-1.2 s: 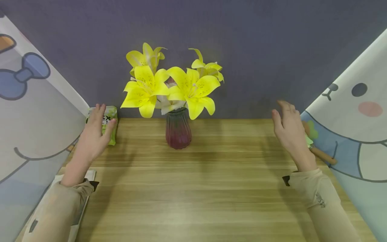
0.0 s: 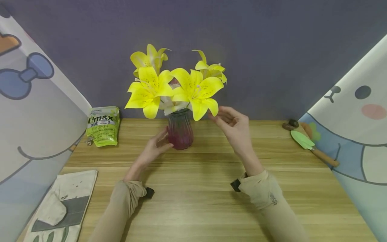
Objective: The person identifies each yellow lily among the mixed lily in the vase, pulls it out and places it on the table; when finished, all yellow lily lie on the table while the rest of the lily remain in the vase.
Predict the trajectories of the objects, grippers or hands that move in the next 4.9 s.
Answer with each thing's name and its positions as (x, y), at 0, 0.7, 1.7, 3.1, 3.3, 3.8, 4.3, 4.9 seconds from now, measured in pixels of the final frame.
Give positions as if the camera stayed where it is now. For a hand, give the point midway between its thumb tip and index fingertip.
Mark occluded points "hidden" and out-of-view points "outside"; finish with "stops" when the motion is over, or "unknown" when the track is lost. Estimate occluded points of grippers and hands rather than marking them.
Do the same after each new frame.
yellow lily: (197, 93) (197, 93) (197, 91) (219, 82) (223, 82) (239, 81) (243, 81) (250, 79)
right hand: (213, 112) (199, 106) (191, 102) (206, 91) (206, 91) (214, 90) (219, 90) (224, 86)

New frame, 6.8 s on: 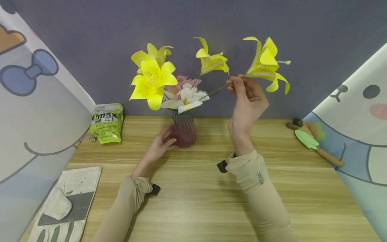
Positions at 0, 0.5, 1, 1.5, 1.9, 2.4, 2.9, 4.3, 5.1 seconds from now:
yellow lily: (265, 67) (275, 69) (290, 70) (315, 70) (337, 74) (328, 72) (244, 95) (207, 118) (199, 119)
right hand: (239, 75) (247, 75) (260, 75) (285, 75) (304, 77) (301, 81) (239, 109) (206, 132) (198, 141)

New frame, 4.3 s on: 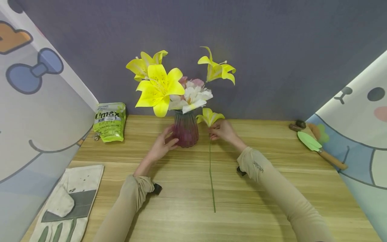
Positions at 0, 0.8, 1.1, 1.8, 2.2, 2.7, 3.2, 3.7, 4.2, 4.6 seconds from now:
yellow lily: (210, 118) (201, 118) (203, 120) (210, 118) stops
yellow lily: (216, 69) (216, 69) (216, 69) (216, 69) (216, 69) (216, 69) (216, 69) (218, 70) (220, 69) (228, 65)
right hand: (209, 132) (201, 140) (201, 142) (209, 140) (210, 140) (212, 136) (221, 85) (205, 81) (202, 82) (208, 76)

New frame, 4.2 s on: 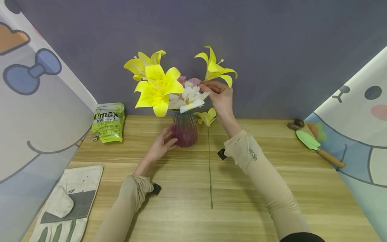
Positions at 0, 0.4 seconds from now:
yellow lily: (216, 68) (224, 65)
right hand: (200, 82) (206, 76)

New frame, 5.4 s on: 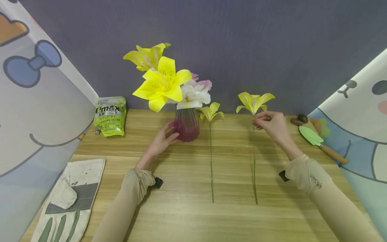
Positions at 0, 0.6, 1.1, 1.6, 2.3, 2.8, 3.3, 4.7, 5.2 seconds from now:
yellow lily: (254, 104) (243, 113) stops
yellow lily: (162, 84) (162, 84) (162, 84) (162, 84) (162, 84) (162, 84) (155, 81) (181, 71) (210, 65)
right hand: (256, 118) (244, 128) (243, 127) (249, 114) (189, 106) (173, 94) (165, 92) (179, 83) (202, 81)

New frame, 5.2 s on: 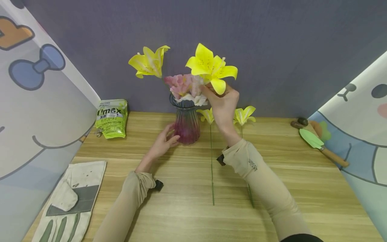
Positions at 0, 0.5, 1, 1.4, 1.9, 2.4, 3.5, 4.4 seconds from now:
yellow lily: (211, 69) (221, 68) (224, 64) (229, 63) (240, 64) (249, 58) (267, 54) (267, 49)
right hand: (203, 84) (209, 82) (213, 79) (216, 78) (222, 74) (230, 72) (248, 67) (247, 64)

